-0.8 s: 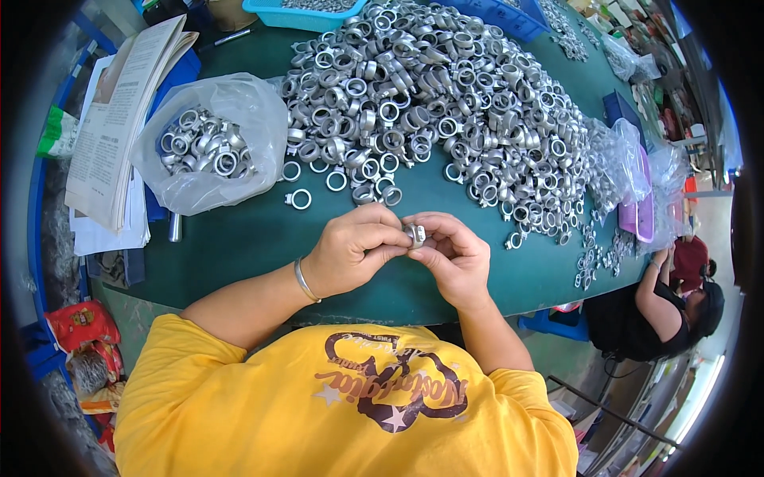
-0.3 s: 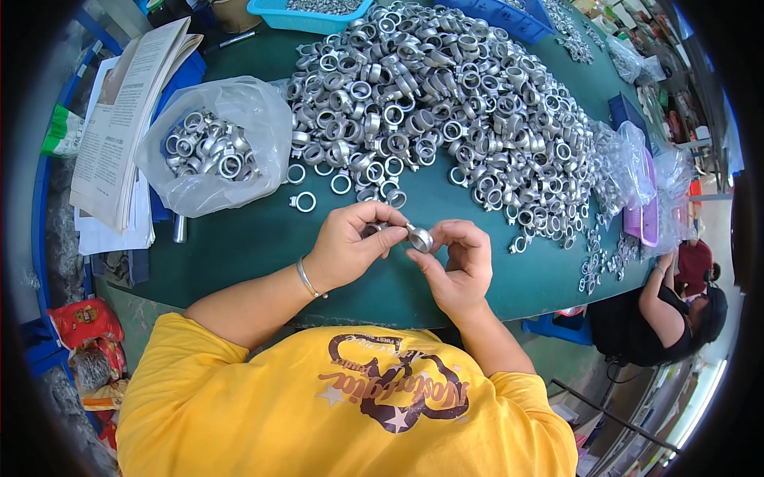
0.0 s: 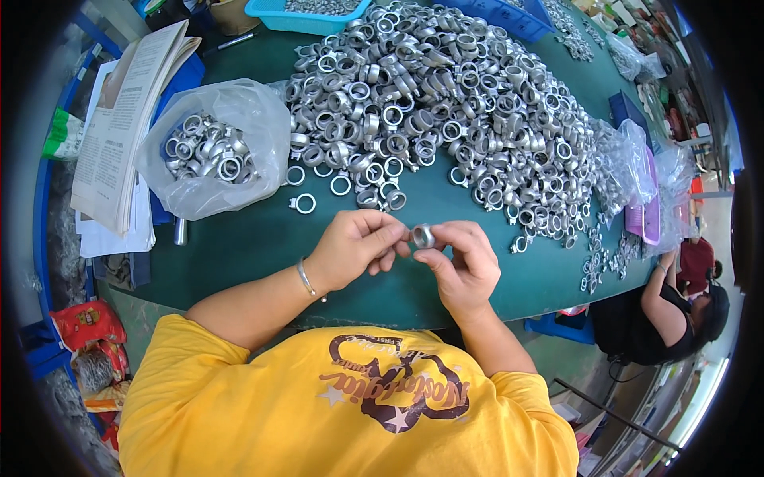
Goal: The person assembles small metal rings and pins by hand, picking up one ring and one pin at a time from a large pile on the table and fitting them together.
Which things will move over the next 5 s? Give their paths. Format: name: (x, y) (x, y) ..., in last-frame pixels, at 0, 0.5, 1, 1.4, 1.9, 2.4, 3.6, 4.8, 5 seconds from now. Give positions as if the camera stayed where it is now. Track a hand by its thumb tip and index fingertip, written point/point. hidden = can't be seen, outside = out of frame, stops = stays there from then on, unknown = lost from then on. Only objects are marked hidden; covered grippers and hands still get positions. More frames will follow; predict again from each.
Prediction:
silver metal ring: (421, 237) (404, 203) (415, 230) (412, 232) (383, 230) hidden hidden hidden hidden
small bunch of silver rings: (366, 222) (354, 206) (373, 229) (372, 246) (365, 256) hidden hidden hidden hidden
silver metal ring: hidden hidden hidden hidden hidden (445, 230) (464, 260) (409, 267) (410, 272)
silver metal ring: hidden hidden hidden hidden hidden (434, 247) (434, 247) (443, 262) (444, 265)
left hand: (398, 225)/(409, 235) (382, 199)/(378, 201) (405, 240)/(402, 226) (404, 245)/(402, 233) (386, 228)/(397, 223) (220, 111)/(215, 112) (433, 260)/(434, 247) (436, 276)/(435, 268) (435, 275)/(434, 268)
right hand: (416, 253)/(433, 234) (408, 201)/(412, 194) (407, 249)/(417, 239) (434, 220)/(430, 208) (428, 247)/(415, 233) (454, 242)/(455, 233) (462, 275)/(469, 252) (456, 250)/(452, 242) (453, 255)/(443, 244)

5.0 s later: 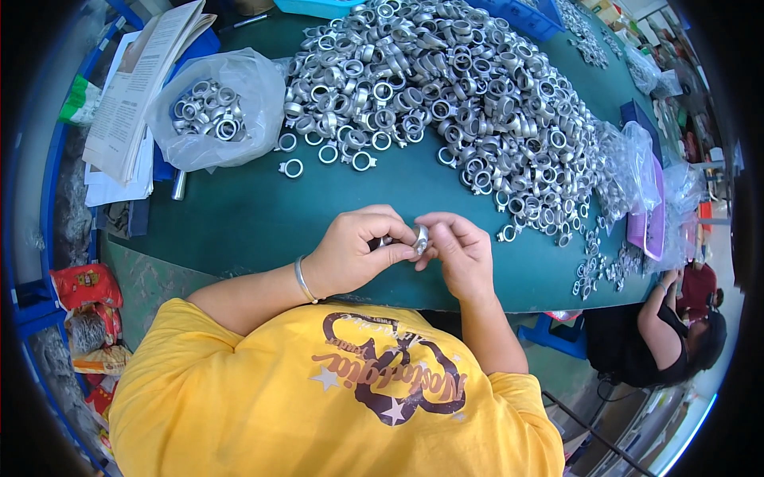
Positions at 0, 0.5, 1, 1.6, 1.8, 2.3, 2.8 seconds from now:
silver metal ring: (384, 242) (370, 247) (375, 250) (372, 232) (370, 224) (361, 227) (363, 226)
silver metal ring: (420, 240) (389, 245) hidden hidden hidden hidden hidden
silver metal ring: (418, 237) (418, 237) (417, 233) (417, 228) (419, 225) (402, 220) (399, 223)
left hand: (410, 249)/(409, 241) (392, 215)/(403, 227) (399, 226)/(404, 236) (405, 240)/(405, 231) (403, 243)/(402, 232) (400, 243)/(395, 230) (399, 238)/(392, 224)
right hand: (431, 231)/(422, 219) (427, 246)/(435, 227) (413, 251)/(414, 225) (416, 244)/(430, 218) (419, 242)/(441, 218) (406, 237)/(416, 211) (406, 238)/(406, 211)

